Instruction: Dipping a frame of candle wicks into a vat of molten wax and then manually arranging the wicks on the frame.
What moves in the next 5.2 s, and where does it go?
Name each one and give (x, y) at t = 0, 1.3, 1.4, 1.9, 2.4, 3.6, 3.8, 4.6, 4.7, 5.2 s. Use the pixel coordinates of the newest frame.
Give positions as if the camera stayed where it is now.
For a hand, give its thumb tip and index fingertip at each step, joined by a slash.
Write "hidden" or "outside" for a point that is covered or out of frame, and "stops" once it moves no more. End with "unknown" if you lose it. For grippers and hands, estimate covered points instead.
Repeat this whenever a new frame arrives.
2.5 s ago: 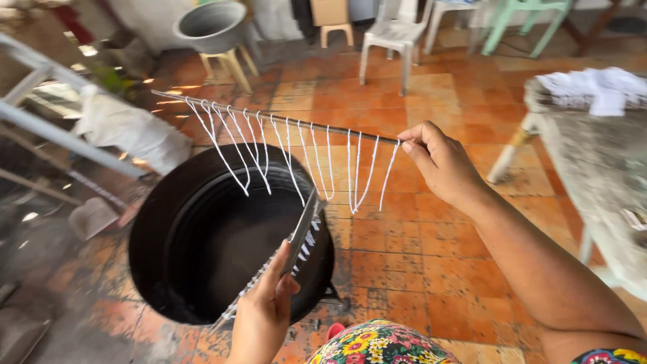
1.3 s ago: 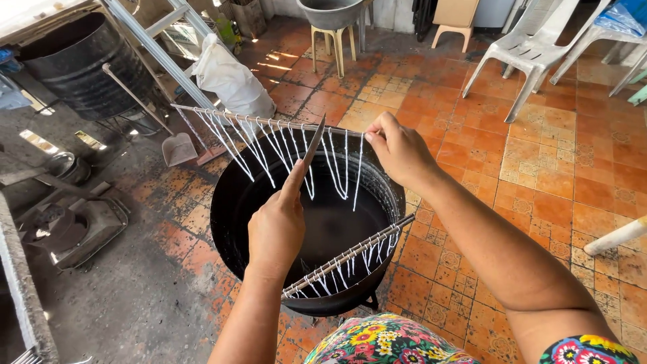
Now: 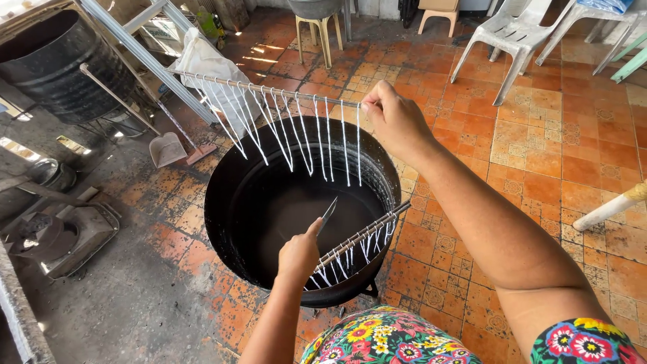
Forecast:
thin rod with hanging white wicks: (275, 94) (325, 87) (319, 83) (313, 79) (297, 84) (287, 87) (284, 85) (287, 90) (288, 93) (291, 96)
metal knife: (323, 219) (324, 119) (318, 120) (331, 179) (291, 152) (290, 174) (291, 199) (280, 197) (275, 203) (264, 158)
left hand: (313, 240)/(319, 218) (307, 163)/(313, 129) (303, 168)/(307, 133) (314, 210)/(323, 186) (277, 192)/(281, 162) (275, 203)/(281, 181) (278, 222)/(283, 204) (268, 217)/(271, 200) (262, 220)/(267, 202) (254, 186)/(255, 163)
right hand: (366, 106)/(366, 107) (429, 115)/(429, 114) (429, 115)/(430, 113) (420, 108)/(421, 105) (407, 104)/(406, 103) (396, 110)/(397, 107) (396, 106)/(396, 105) (397, 111)/(397, 108) (399, 111)/(399, 109) (402, 114)/(401, 113)

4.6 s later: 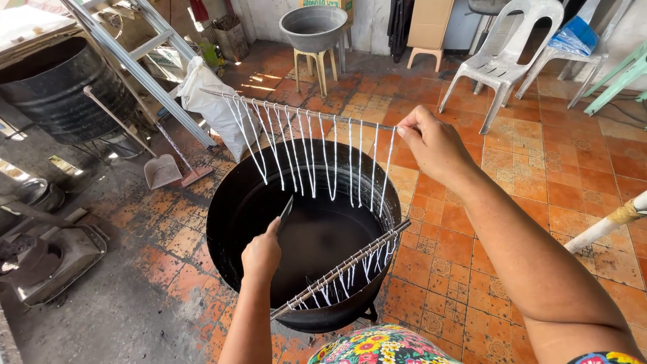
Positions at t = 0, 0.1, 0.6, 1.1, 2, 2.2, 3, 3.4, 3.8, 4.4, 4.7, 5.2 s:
thin rod with hanging white wicks: (301, 112) (302, 115) (305, 117) (304, 118) (311, 119) (313, 120) (324, 112) (324, 112) (321, 113) (322, 116) (322, 115) (336, 112)
metal knife: (284, 215) (279, 221) (272, 176) (258, 200) (236, 144) (242, 143) (301, 195) (307, 209) (313, 192) (328, 210) (335, 206) (367, 218)
left hand: (272, 235)/(275, 219) (267, 238)/(271, 221) (262, 203)/(264, 181) (251, 230)/(251, 210) (230, 183)/(227, 156) (234, 175)/(234, 153) (284, 224)/(290, 201) (291, 229)/(299, 211) (293, 221)/(302, 200) (305, 238)/(316, 218) (317, 228)/(327, 210) (339, 243)/(353, 222)
right hand: (403, 132)/(403, 130) (404, 132)/(404, 131) (407, 135)/(406, 135) (409, 135)/(408, 134) (415, 135)/(414, 134) (417, 138)/(417, 137) (432, 134)/(430, 134) (429, 135)/(428, 136) (423, 136)/(424, 135) (423, 138)/(423, 137) (424, 137)/(423, 136) (440, 140)/(439, 140)

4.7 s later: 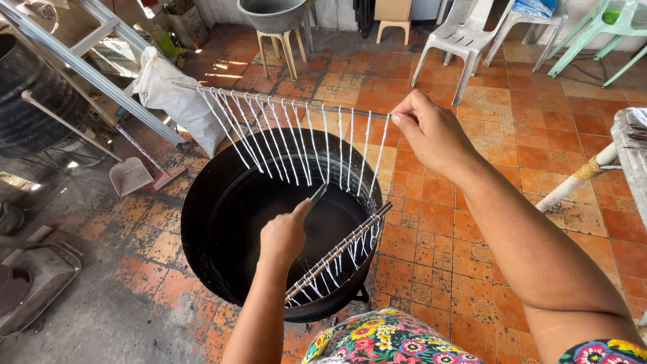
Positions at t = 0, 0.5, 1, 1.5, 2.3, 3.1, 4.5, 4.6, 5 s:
thin rod with hanging white wicks: (288, 104) (303, 99) (398, 98) (615, 185) outside outside outside outside outside
metal knife: (314, 198) (349, 208) (347, 171) (446, 129) outside outside outside outside outside
left hand: (298, 222)/(307, 203) (322, 238)/(335, 214) (335, 207)/(333, 174) (444, 178)/(469, 165) outside outside outside outside outside
right hand: (399, 119)/(398, 118) (415, 121)/(415, 120) (521, 148)/(518, 152) outside outside outside outside outside outside

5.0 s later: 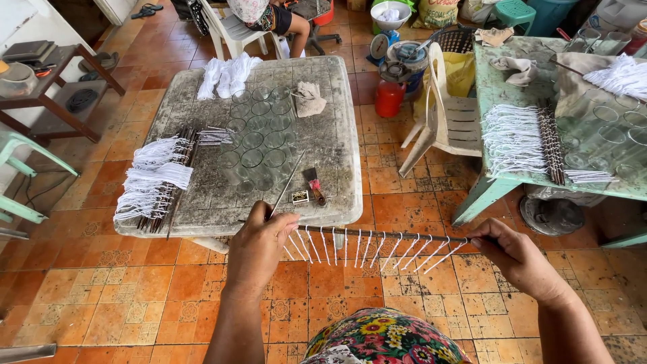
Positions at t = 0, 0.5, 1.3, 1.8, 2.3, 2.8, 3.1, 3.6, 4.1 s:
thin rod with hanging white wicks: (359, 234) (355, 238) (359, 238) (359, 239) (360, 240) (355, 240) (357, 240) (355, 242) (367, 245)
metal knife: (285, 187) (295, 191) (282, 195) (281, 193) (267, 193) (271, 197) (231, 197) (222, 204) (238, 200)
left hand: (292, 231)/(296, 215) (297, 236)/(300, 223) (289, 239)/(294, 223) (282, 239)/(289, 223) (276, 239)/(279, 223) (277, 243)/(281, 228) (250, 232)/(253, 216) (237, 239)/(244, 223) (251, 236)/(261, 228)
right hand: (476, 242)/(471, 242) (473, 245)/(469, 245) (478, 247)/(473, 247) (480, 247)/(477, 249) (478, 247)/(473, 248) (474, 246)/(470, 247) (475, 246)/(471, 247) (474, 248)/(469, 250) (488, 257)/(487, 263)

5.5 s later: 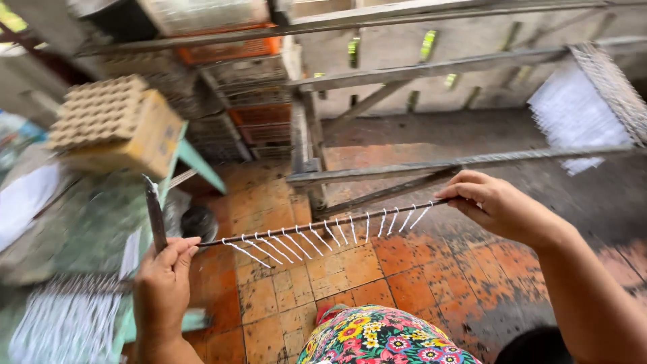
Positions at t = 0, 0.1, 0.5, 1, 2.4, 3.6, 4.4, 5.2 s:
thin rod with hanging white wicks: (321, 225) (342, 197) (411, 123) (525, 102) outside outside outside outside
metal knife: (155, 214) (182, 171) (290, 59) (397, 13) (456, 69) (491, 83) (495, 90) (504, 89)
left hand: (192, 247)/(195, 241) (213, 206)/(217, 200) (300, 101)/(304, 96) (404, 58)/(411, 40) (461, 95)/(459, 91) (502, 109)/(496, 106) (510, 114)/(501, 112) (522, 111)/(508, 110)
right hand: (450, 204)/(437, 198) (471, 195)/(456, 187) (536, 165)/(526, 160) outside outside outside outside outside

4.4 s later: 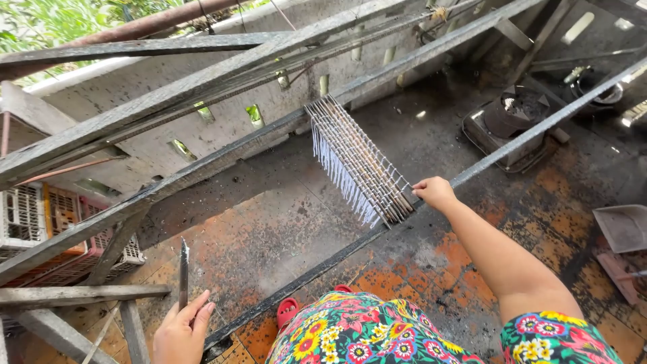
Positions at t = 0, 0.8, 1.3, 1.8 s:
thin rod with hanging white wicks: (372, 145) (371, 147) (296, 189) hidden
metal knife: (184, 276) (187, 279) (135, 333) outside
left hand: (211, 306)/(207, 295) (214, 310)/(209, 297) (182, 353)/outside outside
right hand: (413, 190)/(414, 189) (409, 197)/(411, 192) (343, 337)/(386, 299) unknown

